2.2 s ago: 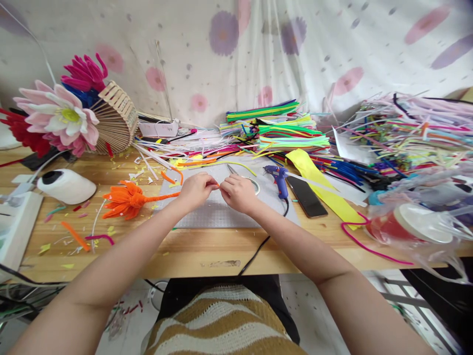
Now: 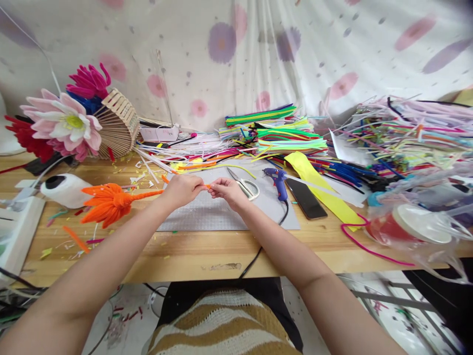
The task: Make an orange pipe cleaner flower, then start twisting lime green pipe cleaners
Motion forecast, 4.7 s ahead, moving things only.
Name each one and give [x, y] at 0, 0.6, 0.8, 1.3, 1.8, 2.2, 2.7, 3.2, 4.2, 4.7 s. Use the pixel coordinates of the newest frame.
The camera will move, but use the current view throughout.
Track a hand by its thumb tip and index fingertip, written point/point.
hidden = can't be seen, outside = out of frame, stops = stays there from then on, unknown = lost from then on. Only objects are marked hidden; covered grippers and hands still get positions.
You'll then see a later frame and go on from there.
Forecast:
orange pipe cleaner flower: [120, 201] [110, 182] [114, 199] [121, 182] [160, 152] [138, 167] [132, 160] [131, 159] [137, 161] [140, 168]
left hand: [205, 186]/[201, 190] [204, 193]/[199, 197] [203, 195]/[197, 200] [205, 189]/[200, 191] [206, 178]/[207, 180] [205, 180]/[199, 180] [205, 182]/[197, 180] stops
right hand: [208, 184]/[212, 187] [204, 192]/[210, 194] [206, 191]/[209, 195] [205, 189]/[208, 191] [217, 183]/[217, 181] [213, 182]/[210, 186] [210, 189]/[210, 187] [212, 188]/[210, 189] [213, 187]/[212, 189] [236, 188]/[237, 194]

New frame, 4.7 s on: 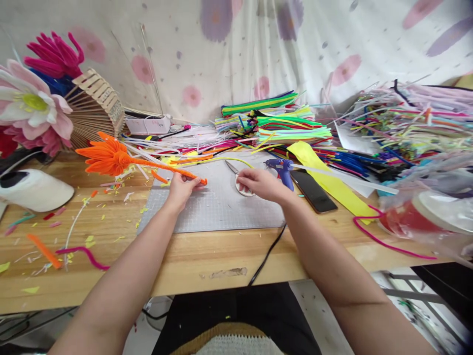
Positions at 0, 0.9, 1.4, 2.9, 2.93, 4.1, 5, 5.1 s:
orange pipe cleaner flower: [120, 159] [127, 153] [131, 161] [136, 162] [136, 162] [132, 163] [128, 152] [128, 152]
blue hot glue gun: [283, 169] [284, 160] [239, 181] [236, 184] [236, 184] [278, 159] [274, 168] [274, 168]
left hand: [204, 178]/[194, 176] [206, 180]/[196, 177] [206, 178]/[200, 177] [207, 179]/[203, 179] [207, 179]/[203, 179] [206, 178]/[199, 176] stops
right hand: [238, 180]/[238, 187] [274, 166]/[271, 175] [234, 188]/[235, 187] [229, 192]/[230, 188] [229, 192]/[230, 188] [269, 163]/[275, 168] [213, 175]/[217, 189] [211, 178]/[214, 191]

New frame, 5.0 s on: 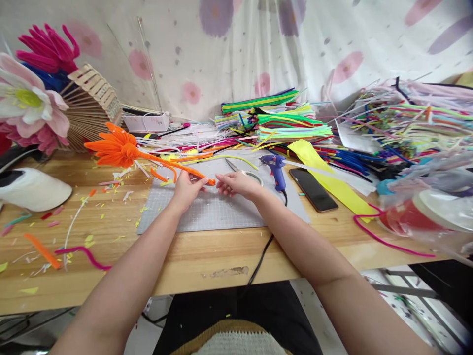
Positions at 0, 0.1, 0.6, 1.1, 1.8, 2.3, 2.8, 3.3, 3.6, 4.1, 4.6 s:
orange pipe cleaner flower: [127, 150] [127, 151] [132, 140] [132, 150] [137, 153] [136, 162] [135, 163] [137, 162] [132, 158] [152, 142] [160, 143]
left hand: [212, 178]/[201, 174] [213, 179]/[201, 173] [216, 183]/[202, 175] [216, 181]/[204, 178] [216, 184]/[209, 184] [208, 180]/[206, 180] [207, 179]/[206, 179] [205, 178]/[203, 176] [204, 174]/[203, 173] [206, 174]/[204, 175] [208, 176]/[207, 178]
right hand: [214, 174]/[217, 188] [212, 176]/[215, 190] [216, 177]/[216, 193] [210, 185]/[214, 193] [211, 192]/[219, 196] [212, 189]/[211, 187] [213, 186]/[209, 186] [213, 186]/[210, 185] [214, 186]/[212, 185] [215, 181]/[213, 188] [212, 187]/[214, 191]

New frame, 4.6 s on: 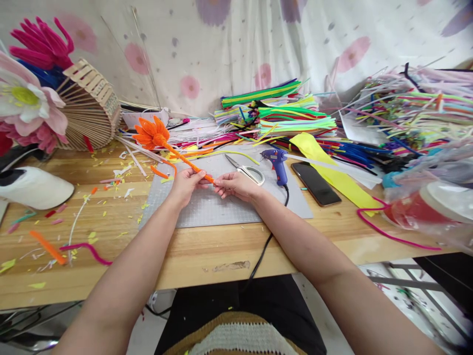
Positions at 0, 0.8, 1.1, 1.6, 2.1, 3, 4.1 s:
orange pipe cleaner flower: [158, 138] [155, 143] [157, 139] [159, 138] [162, 138] [153, 139] [134, 149]
left hand: [208, 171]/[207, 174] [204, 171]/[205, 173] [205, 171]/[204, 172] [205, 172]/[204, 173] [208, 173]/[206, 174] [205, 169]/[201, 171] [195, 167]/[193, 169]
right hand: [213, 183]/[214, 186] [213, 178]/[213, 186] [212, 182]/[212, 186] [212, 184]/[212, 187] [214, 185]/[213, 189] [211, 180]/[211, 184] [205, 176]/[205, 180]

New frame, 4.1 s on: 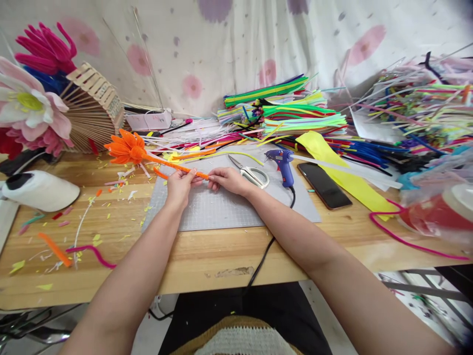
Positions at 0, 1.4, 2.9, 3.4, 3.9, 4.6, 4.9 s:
orange pipe cleaner flower: [136, 152] [139, 148] [123, 152] [128, 151] [131, 148] stops
white-handled scissors: [249, 173] hidden [231, 175] stops
left hand: [197, 169]/[195, 171] [194, 169]/[194, 171] [184, 161]/[183, 163] [185, 164]/[185, 164] stops
right hand: [208, 177]/[207, 182] [224, 171]/[222, 171] [227, 189]/[235, 181] stops

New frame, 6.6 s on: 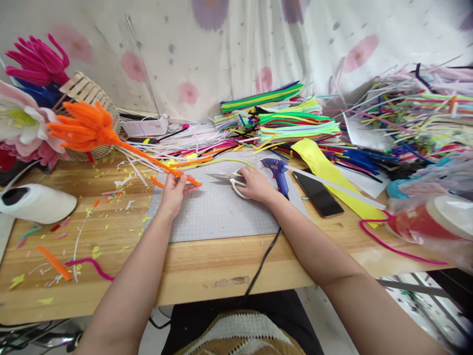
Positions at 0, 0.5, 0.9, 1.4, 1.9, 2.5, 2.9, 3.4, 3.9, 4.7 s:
orange pipe cleaner flower: [100, 132] [177, 101] [220, 141] [213, 138] [199, 107] [216, 147] [213, 153] [186, 161] [187, 168] [188, 176]
left hand: [188, 173]/[183, 174] [212, 191]/[210, 186] [211, 171]/[220, 179] [217, 192]/[216, 184] [195, 188]/[199, 194] [195, 195]/[193, 203] [192, 180]/[188, 175] [192, 174]/[192, 179] [186, 180]/[186, 187] [186, 187]/[180, 197]
right hand: [234, 185]/[237, 176] [216, 177]/[213, 170] [211, 155]/[211, 157] [207, 157]/[207, 155] [188, 174]/[191, 172] [193, 168]/[199, 167] [193, 176]/[198, 176] [207, 173]/[213, 181] [206, 172]/[208, 177] [203, 171]/[202, 173]

